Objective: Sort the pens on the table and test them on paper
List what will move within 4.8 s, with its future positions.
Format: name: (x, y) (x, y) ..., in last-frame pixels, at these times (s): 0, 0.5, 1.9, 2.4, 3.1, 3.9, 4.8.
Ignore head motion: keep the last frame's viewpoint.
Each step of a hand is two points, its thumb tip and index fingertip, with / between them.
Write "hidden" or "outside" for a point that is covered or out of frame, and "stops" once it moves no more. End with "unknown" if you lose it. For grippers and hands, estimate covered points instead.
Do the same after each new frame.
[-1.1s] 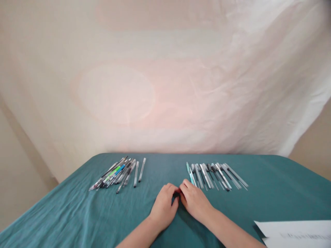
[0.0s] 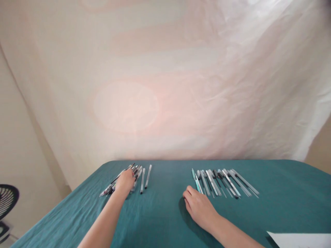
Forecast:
black-grip pen: hidden hidden (181, 183) (179, 186) (183, 192) stops
small metal pen tip: hidden hidden (174, 168) (173, 171) (172, 173) (174, 175) (175, 176)
left hand: (133, 178)/(134, 177) (132, 183)/(133, 181) (175, 174)/(179, 172) (173, 174)/(177, 173) (173, 175)/(175, 173) (175, 176)/(177, 174) (176, 177)/(178, 176)
right hand: (187, 199)/(186, 202) (187, 199)/(185, 202) (185, 189)/(180, 197) (182, 193)/(180, 201) (185, 188)/(181, 198) (182, 191)/(183, 200) (181, 193)/(185, 199)

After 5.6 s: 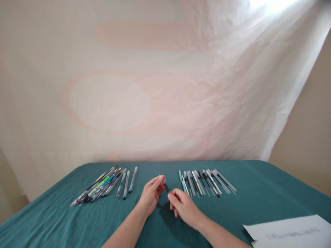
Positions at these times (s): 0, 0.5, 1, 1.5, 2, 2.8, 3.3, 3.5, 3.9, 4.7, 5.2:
black-grip pen: (171, 194) (172, 196) (174, 196) (174, 196) (174, 197) (171, 201) (171, 202) (169, 199) (180, 183) (175, 179) (177, 180)
small metal pen tip: (163, 178) (164, 177) (167, 176) (170, 175) (173, 175) stops
thin ink refill: hidden hidden (165, 177) (166, 176) (167, 175) (159, 176) (155, 183) (161, 185) (167, 188) (169, 192) (169, 185)
left hand: (162, 178)/(164, 177) (164, 178)/(165, 176) (177, 174)/(178, 173) (175, 174)/(175, 175) (167, 177)/(169, 180) (154, 166)/(156, 168) (153, 169)/(153, 170) (161, 174)/(160, 172) (166, 177)/(166, 177) (170, 183)/(170, 181) (169, 182)/(169, 180)
right hand: (170, 194)/(170, 202) (170, 192)/(169, 199) (172, 190)/(170, 198) (173, 189)/(170, 197) (173, 189)/(171, 197) (168, 196)/(168, 204) (168, 200)/(167, 192) (169, 200)/(170, 188) (181, 186)/(182, 186) (178, 182)/(178, 178) (171, 198)/(171, 196)

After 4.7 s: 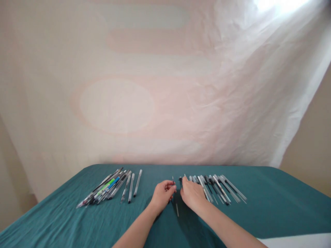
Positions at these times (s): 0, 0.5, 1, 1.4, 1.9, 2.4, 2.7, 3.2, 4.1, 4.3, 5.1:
thin ink refill: (175, 197) (175, 190) (181, 186) hidden hidden hidden hidden hidden hidden hidden hidden
left hand: (176, 187)/(176, 185) (176, 186)/(175, 184) (180, 192)/(183, 190) (182, 200)/(186, 190) (182, 200)/(186, 189) (177, 195)/(181, 187) (175, 182)/(177, 177) (179, 179)/(180, 179) (169, 182)/(169, 178) (149, 182)/(150, 179) (140, 185)/(140, 185)
right hand: (185, 187)/(184, 183) (178, 204)/(177, 202) (185, 196)/(183, 195) (188, 192)/(185, 193) (186, 192)/(185, 192) (184, 197)/(184, 200) (185, 198)/(185, 202) (186, 197)/(185, 200) (187, 197)/(186, 200) (185, 196)/(185, 200) (173, 216)/(173, 221)

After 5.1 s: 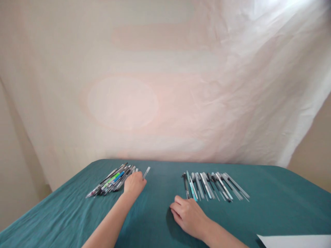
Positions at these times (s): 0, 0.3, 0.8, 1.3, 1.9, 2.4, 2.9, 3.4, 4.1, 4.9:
clear frosted pen: (144, 176) (169, 177) (187, 189) (186, 199) (187, 205) (186, 206) (185, 206) (185, 207) (189, 213) (195, 206)
clear pen cap: (148, 169) (174, 167) (185, 173) (172, 181) (176, 185) (175, 185) (175, 185) (174, 185) (164, 176) (174, 174)
left hand: (144, 179)/(143, 179) (166, 180)/(167, 183) (182, 194)/(180, 198) (173, 178)/(179, 185) (176, 184)/(185, 188) (176, 184)/(185, 189) (176, 183)/(183, 189) (176, 183)/(183, 190) (165, 174)/(169, 175) unknown
right hand: (174, 209)/(175, 213) (174, 203)/(170, 205) (182, 186)/(179, 192) (175, 194)/(176, 202) (178, 188)/(176, 196) (177, 188)/(174, 188) (177, 188)/(173, 188) (176, 188)/(173, 192) (175, 191)/(170, 195) (177, 190)/(175, 198)

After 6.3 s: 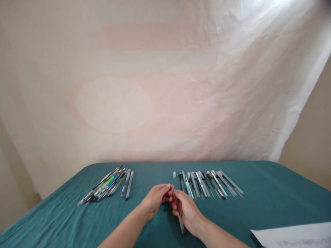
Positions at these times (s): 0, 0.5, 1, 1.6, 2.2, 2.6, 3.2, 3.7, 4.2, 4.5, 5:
clear frosted pen: (177, 208) (164, 185) (162, 183) stops
left hand: (171, 184)/(176, 189) (152, 176)/(154, 173) (164, 183)/(166, 181) (163, 184)/(163, 187) stops
right hand: (174, 191)/(171, 194) (176, 188)/(171, 200) (175, 189)/(173, 200) (175, 188)/(171, 202) (172, 191)/(171, 200) (171, 192)/(170, 202) (170, 194)/(171, 201) (169, 195)/(169, 203) (168, 196)/(169, 203) stops

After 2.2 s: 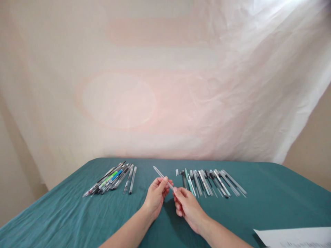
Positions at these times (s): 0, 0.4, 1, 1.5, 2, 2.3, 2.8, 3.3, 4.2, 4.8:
right hand: (176, 187)/(175, 196) (175, 188)/(174, 197) (174, 190)/(174, 197) (173, 191)/(173, 199) (172, 192)/(173, 199) (172, 191)/(171, 200) (171, 192)/(172, 200) (172, 194)/(170, 197) (174, 189)/(172, 195) (172, 190)/(171, 198)

